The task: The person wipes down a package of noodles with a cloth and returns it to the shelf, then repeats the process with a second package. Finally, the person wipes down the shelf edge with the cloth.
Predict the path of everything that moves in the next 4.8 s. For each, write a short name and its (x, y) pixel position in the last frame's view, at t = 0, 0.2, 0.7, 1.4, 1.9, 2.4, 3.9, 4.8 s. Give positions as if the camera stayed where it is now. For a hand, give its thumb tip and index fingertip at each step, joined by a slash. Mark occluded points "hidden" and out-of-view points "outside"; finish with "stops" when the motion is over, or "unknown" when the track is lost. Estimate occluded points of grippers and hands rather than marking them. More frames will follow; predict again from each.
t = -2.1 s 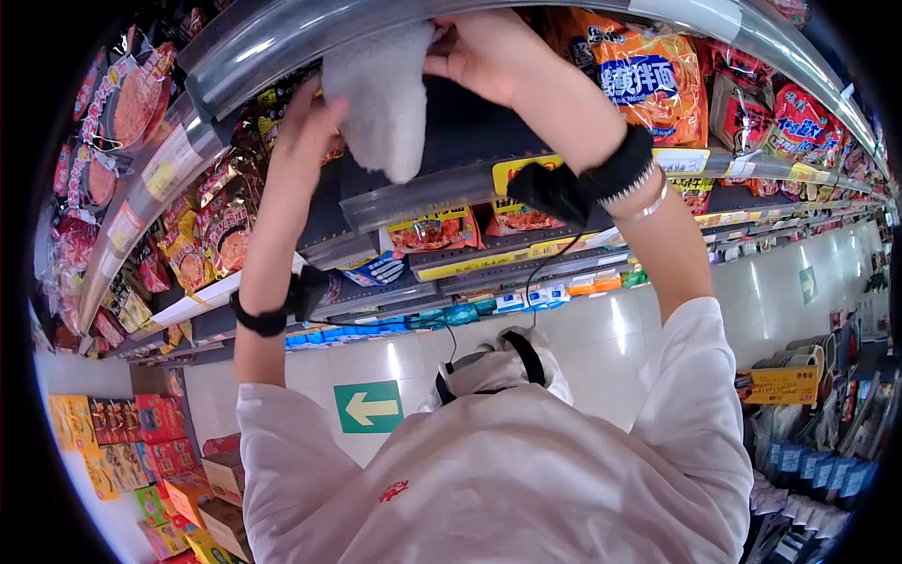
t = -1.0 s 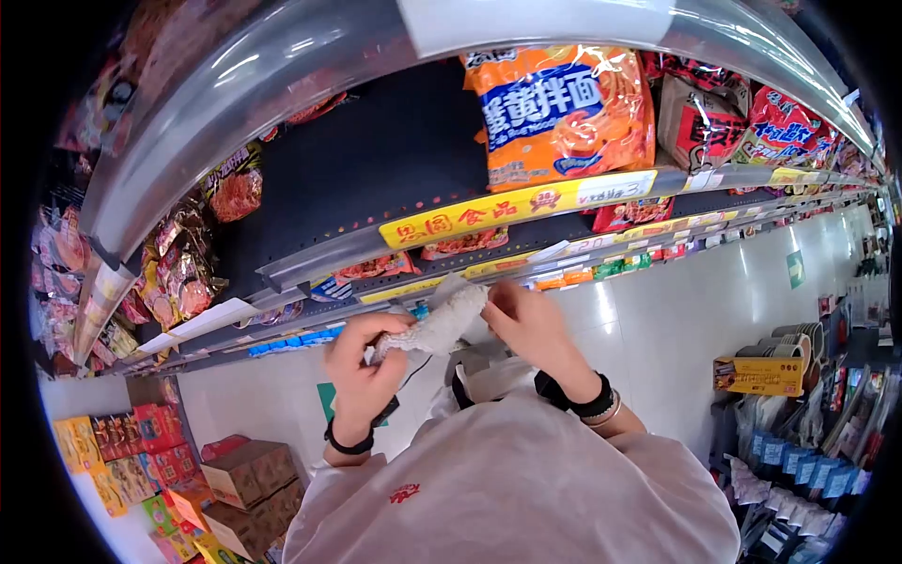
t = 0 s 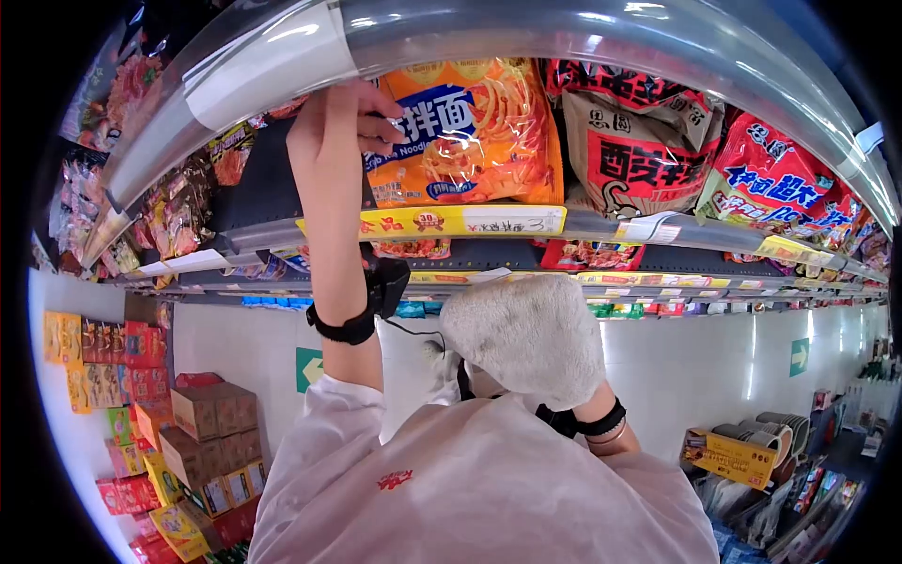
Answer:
white cleaning cloth: (527, 336) (527, 331) (542, 329) (557, 345) (556, 344) (572, 322) (487, 337) (469, 333)
brown and red noodle package: hidden hidden (334, 164) (476, 353) (484, 346) (478, 339) hidden (420, 300)
left hand: (351, 77)/(375, 87) (322, 84)/(348, 81) (259, 211)/(239, 176) (399, 325)/(422, 307) (469, 344)/(445, 308) (473, 339)/(440, 305) (485, 361)/(448, 315) (436, 336)/(408, 311)
right hand: (498, 348)/(495, 297) (506, 346)/(501, 293) (517, 346)/(520, 292) (518, 330)/(516, 298) (528, 312)/(516, 302) (549, 314)/(548, 290) (484, 331)/(482, 293) (464, 388)/(442, 356)

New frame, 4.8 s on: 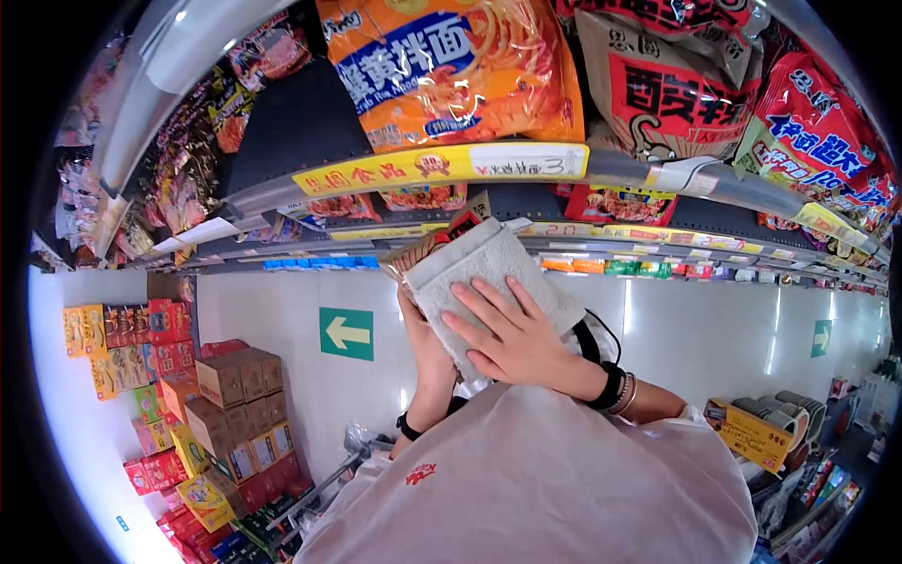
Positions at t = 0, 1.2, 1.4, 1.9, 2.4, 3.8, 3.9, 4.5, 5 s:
white cleaning cloth: (482, 289) (576, 312) (586, 330) (566, 335) (564, 330) (550, 277) (555, 304) (565, 353) (597, 281)
brown and red noodle package: (430, 254) (514, 285) (528, 285) (512, 280) (498, 280) (459, 263) (441, 248) (533, 267) (519, 285)
left hand: (447, 292)/(418, 265) (515, 327)/(437, 259) (520, 327)/(446, 257) (499, 320)/(421, 258) (477, 327)/(402, 266) (395, 315)/(402, 258) (382, 287)/(383, 243) (463, 370)/(463, 281) (461, 279)/(456, 235)
right hand: (477, 350)/(452, 314) (586, 259)/(552, 240) (614, 277)/(580, 243) (568, 331)/(589, 246) (563, 318)/(574, 234) (568, 290)/(535, 280) (584, 272)/(537, 269) (585, 303)/(587, 242) (556, 297)/(564, 253)

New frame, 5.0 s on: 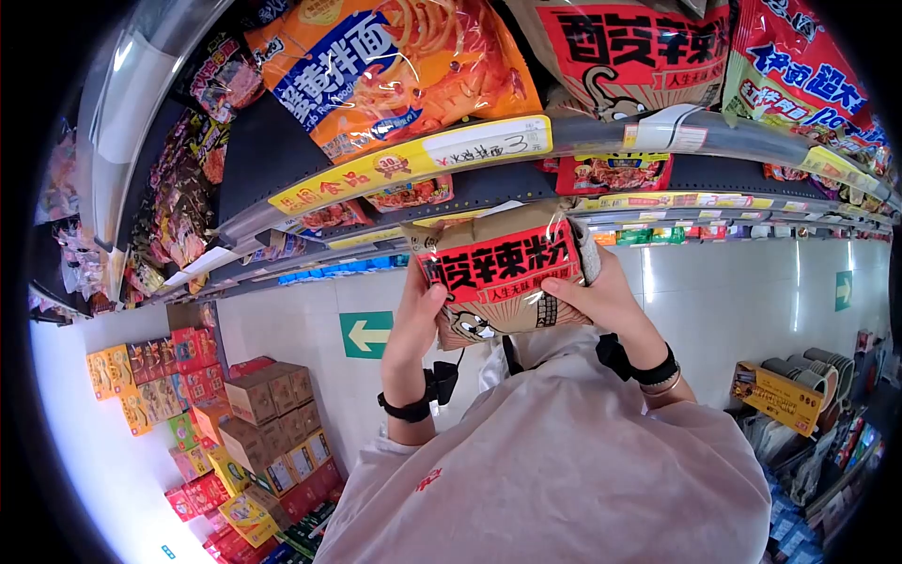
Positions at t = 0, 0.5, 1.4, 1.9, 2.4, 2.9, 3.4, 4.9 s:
white cleaning cloth: (589, 259) (584, 251) (496, 265) (494, 259) (500, 270) (502, 264) (559, 263) (573, 306)
brown and red noodle package: (505, 275) (498, 271) (430, 249) (431, 283) (430, 254) (444, 271) (488, 287) (473, 315)
left hand: (438, 277)/(436, 231) (456, 254)/(446, 236) (411, 261)/(436, 238) (455, 275)/(423, 246) (483, 287)/(440, 245) (444, 272)/(412, 247) (492, 331)/(409, 276) (432, 311)/(416, 280)
right hand: (544, 283)/(551, 234) (545, 273)/(547, 233) (476, 360)/(453, 304) (487, 304)/(475, 241) (470, 329)/(448, 282) (505, 300)/(498, 242) (567, 219)/(541, 198) (577, 270)/(522, 258)

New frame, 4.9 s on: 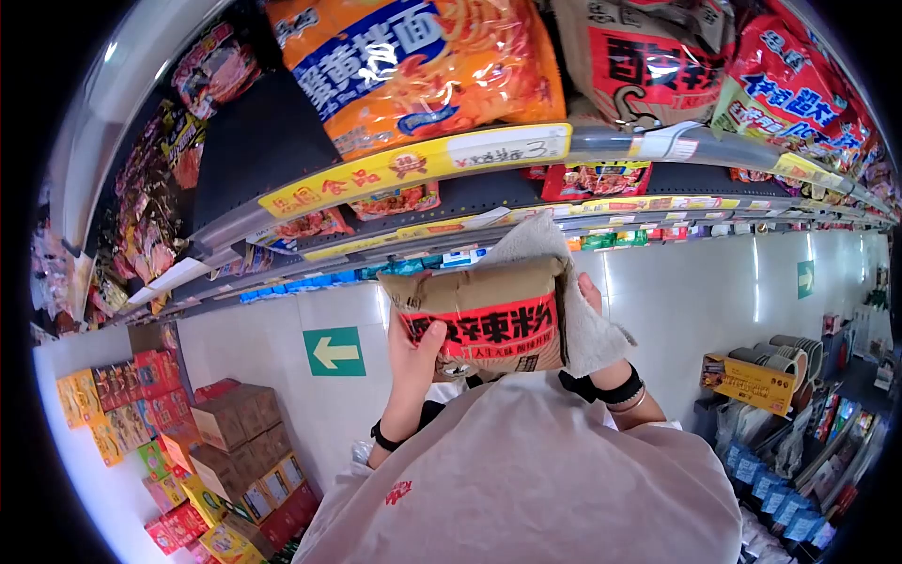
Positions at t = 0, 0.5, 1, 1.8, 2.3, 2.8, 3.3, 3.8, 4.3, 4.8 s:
white cleaning cloth: (581, 303) (513, 299) (503, 309) (419, 324) (406, 292) (386, 313) (423, 286) (439, 336) (461, 316) (420, 345)
brown and red noodle package: (482, 319) (431, 309) (425, 313) (384, 293) (385, 321) (396, 329) (399, 326) (397, 290) (415, 306) (405, 286)
left hand: (439, 317)/(417, 286) (385, 302)/(377, 283) unknown
right hand: (583, 269)/(528, 260) (493, 268)/(478, 254) (477, 287)/(484, 274) (411, 379)/(373, 344) (396, 331)/(390, 273) (370, 359)/(359, 304) (420, 305)/(426, 258) (406, 377)/(377, 355) (457, 298)/(470, 234) (388, 380)/(354, 357)

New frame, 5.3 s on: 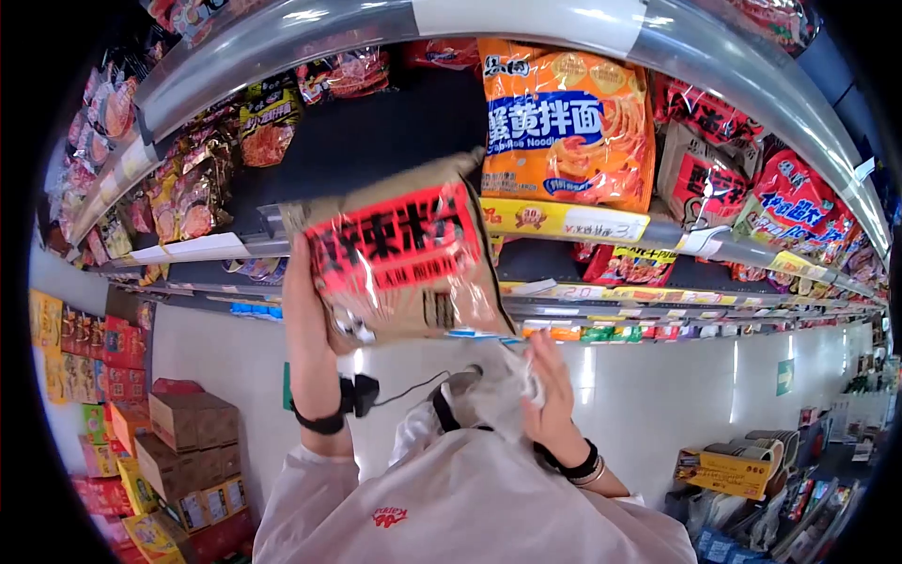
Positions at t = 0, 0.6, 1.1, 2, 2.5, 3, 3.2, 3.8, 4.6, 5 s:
white cleaning cloth: (507, 388) (516, 366) (517, 356) (498, 373) (565, 412) (704, 482) (708, 482) (606, 456) (533, 427) (533, 428)
brown and red noodle package: (402, 257) (336, 131) (338, 125) (384, 138) stops
left hand: (296, 236)/(329, 225) (271, 103)/(295, 96) (281, 95)/(298, 95) (491, 50)/(479, 25) unknown
right hand: (521, 390)/(525, 349) (529, 365)/(526, 339) (530, 358)/(535, 339) (504, 377)/(508, 360) unknown

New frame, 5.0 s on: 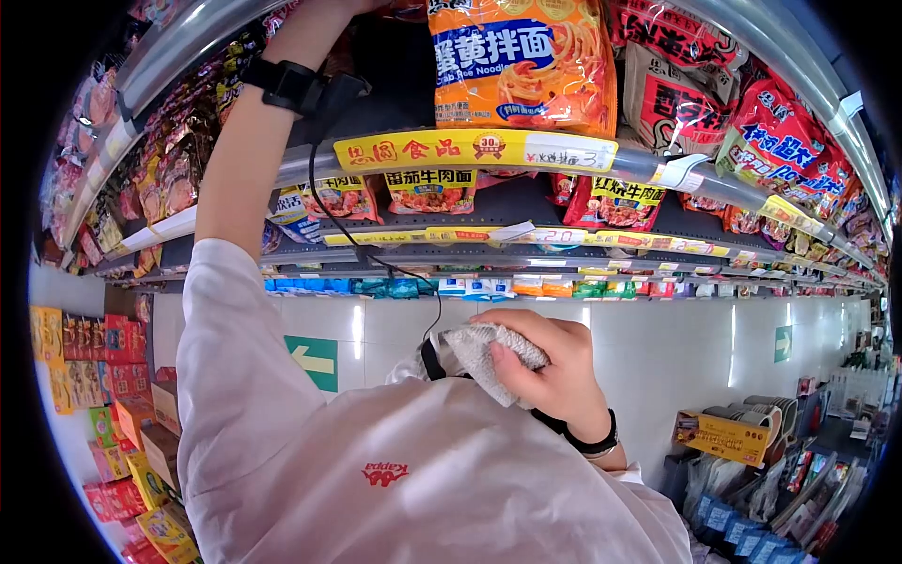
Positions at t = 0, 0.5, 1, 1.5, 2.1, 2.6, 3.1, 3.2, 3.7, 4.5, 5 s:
white cleaning cloth: (493, 360) (474, 360) (478, 363) (488, 340) (536, 310) (555, 295) (582, 305) (598, 299) (573, 281) (501, 262) (474, 273)
brown and red noodle package: hidden hidden hidden (321, 24) (403, 236) (434, 287) (440, 281) (446, 281) (465, 283) (455, 270) (447, 259)
left hand: outside outside outside (263, 31)/(283, 16) (323, 281)/(329, 238) (381, 292)/(403, 266) (389, 274)/(412, 259) (395, 272)/(415, 261) (438, 278)/(435, 262) (442, 267)/(425, 249) (439, 271)/(424, 252)
right hand: (501, 346)/(490, 320) (477, 351)/(470, 321) (482, 354)/(476, 327) (495, 330)/(492, 304) (572, 273)/(556, 256) (571, 262)/(561, 247) (608, 271)/(591, 260) (626, 273)/(613, 261) (628, 301)/(620, 250) (507, 282)/(507, 236) (470, 317)/(461, 267)

